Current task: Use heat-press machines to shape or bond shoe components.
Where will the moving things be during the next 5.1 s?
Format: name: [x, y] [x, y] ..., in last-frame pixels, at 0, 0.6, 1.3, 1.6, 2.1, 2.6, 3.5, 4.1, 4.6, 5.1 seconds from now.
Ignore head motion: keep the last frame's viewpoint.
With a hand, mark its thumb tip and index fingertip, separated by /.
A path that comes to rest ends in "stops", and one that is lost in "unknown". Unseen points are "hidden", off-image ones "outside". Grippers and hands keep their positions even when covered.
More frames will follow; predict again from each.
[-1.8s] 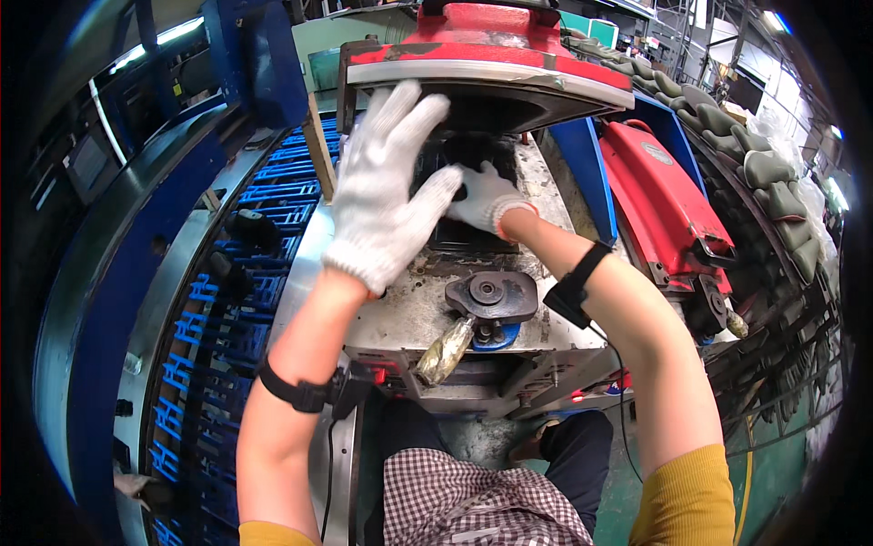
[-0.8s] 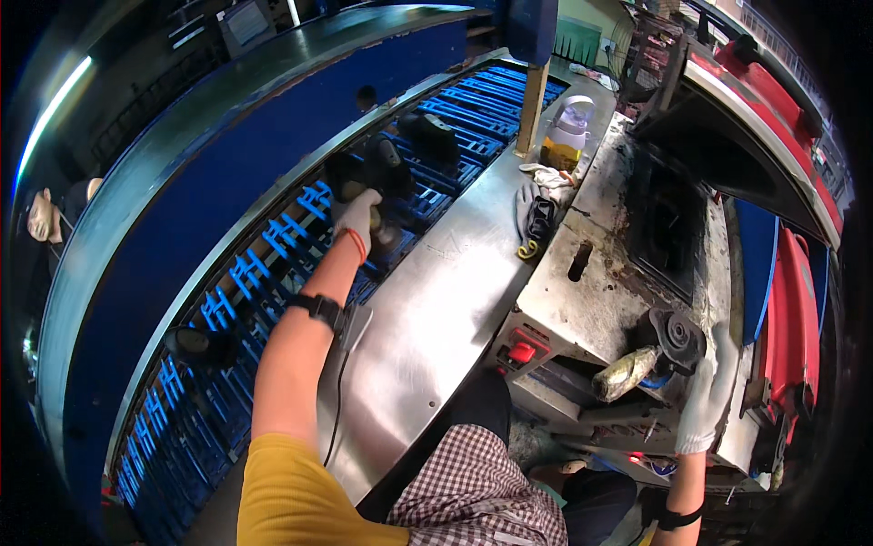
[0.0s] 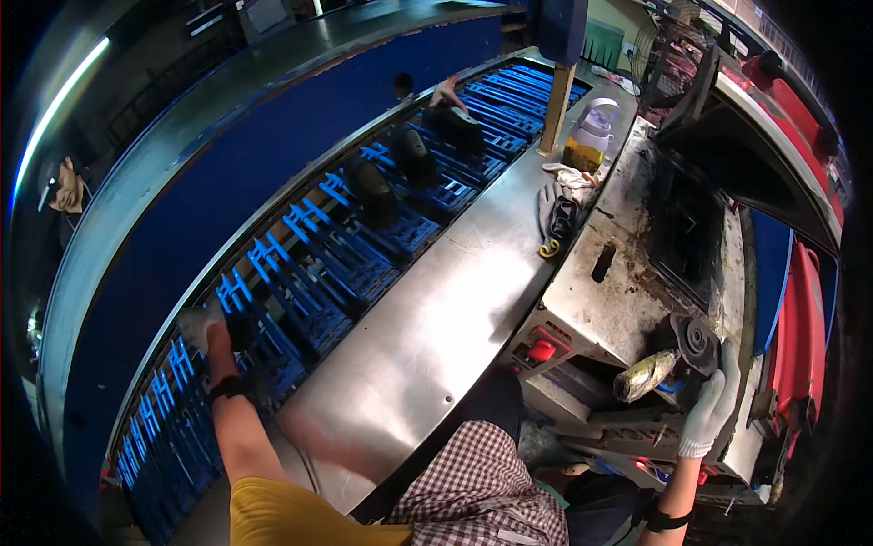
black shoe on a last: [229, 330] [262, 318] [717, 260] [698, 230] [723, 236] hidden hidden hidden hidden hidden
black shoe on a last: hidden hidden hidden hidden hidden hidden hidden hidden [790, 351] [807, 393]
red heat-press lid: [771, 136] [771, 136] [771, 136] [771, 136] [771, 157] [716, 228] [719, 230] [701, 215] stops
red heat-press lid: [799, 334] [799, 334] [799, 334] [799, 334] [799, 334] [799, 334] [799, 334] [814, 354] hidden [835, 273]
press locking lever with taped handle: [671, 358] [671, 358] [671, 358] [671, 358] [671, 358] [649, 348] [687, 339] stops
press locking lever with taped handle: [797, 463] [797, 463] [797, 463] [797, 463] [797, 463] [797, 463] [774, 459] [780, 478] [771, 478] [771, 478]
left hand: [214, 292]/[188, 313] [233, 324]/[250, 304] [697, 226]/[689, 203] [799, 216]/[821, 160] [803, 128]/[786, 104] [745, 312]/[720, 304] [768, 255]/[761, 260] [781, 412]/[801, 390] unknown
right hand: [722, 373]/[730, 346] [737, 373]/[748, 345] [751, 239]/[721, 230] [692, 226]/[712, 214] [725, 281]/[732, 259] [619, 395]/[588, 353] [785, 460]/[789, 456] [774, 479]/[781, 468] [783, 372]/[800, 346] [809, 401]/[805, 374]

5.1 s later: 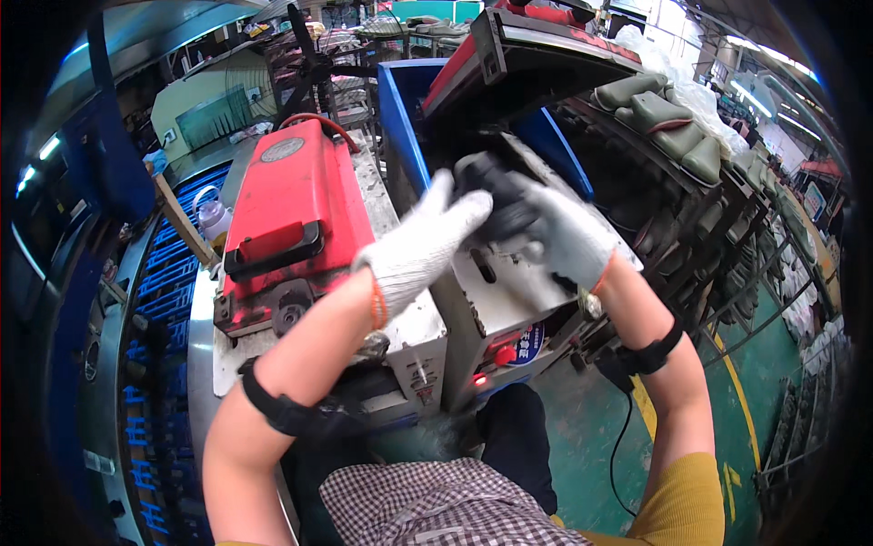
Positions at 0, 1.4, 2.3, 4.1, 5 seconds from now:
black shoe on a last: [495, 202] [145, 440] [113, 434] stops
left hand: [483, 197]/[453, 180] [180, 446]/[178, 440] [195, 452]/[177, 448] [212, 461]/[196, 454] [212, 462]/[195, 454]
right hand: [530, 194]/[503, 184] [334, 336]/[308, 311] [344, 324]/[319, 302] [342, 330]/[323, 301] [341, 330]/[326, 300]

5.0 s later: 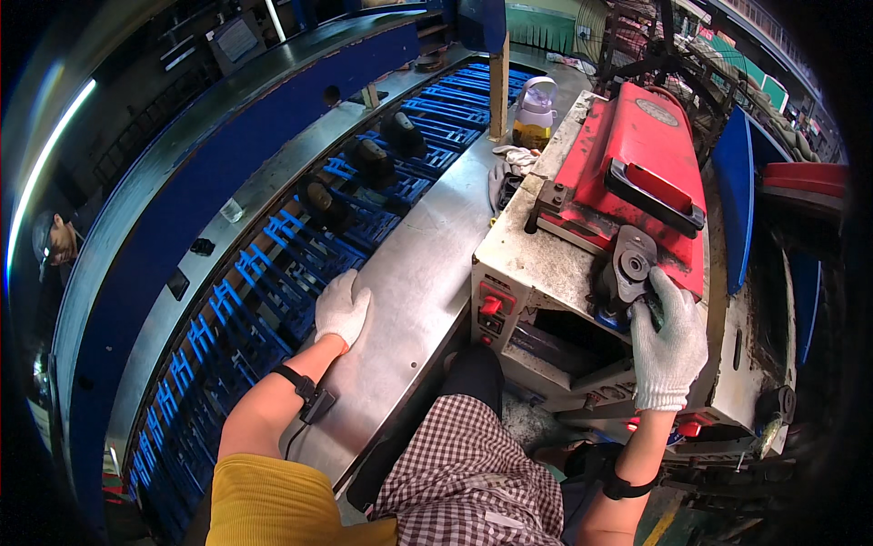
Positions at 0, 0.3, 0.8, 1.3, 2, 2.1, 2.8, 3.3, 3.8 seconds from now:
black shoe on a last: hidden hidden [185, 315] [213, 314] [254, 316] [274, 310] [794, 343] [777, 311] [800, 314]
left hand: [365, 292]/[352, 272] [365, 291]/[352, 272] [365, 289]/[352, 272] [219, 293]/[207, 304] [231, 313]/[243, 308] [250, 321]/[264, 309] [785, 275]/[743, 195] unknown
right hand: [643, 306]/[660, 273] [644, 306]/[659, 274] [644, 305]/[660, 273] [652, 310]/[664, 274] [654, 309]/[667, 272] [649, 306]/[662, 273] [804, 356]/[791, 317] [763, 293]/[773, 271] [787, 341]/[796, 315]

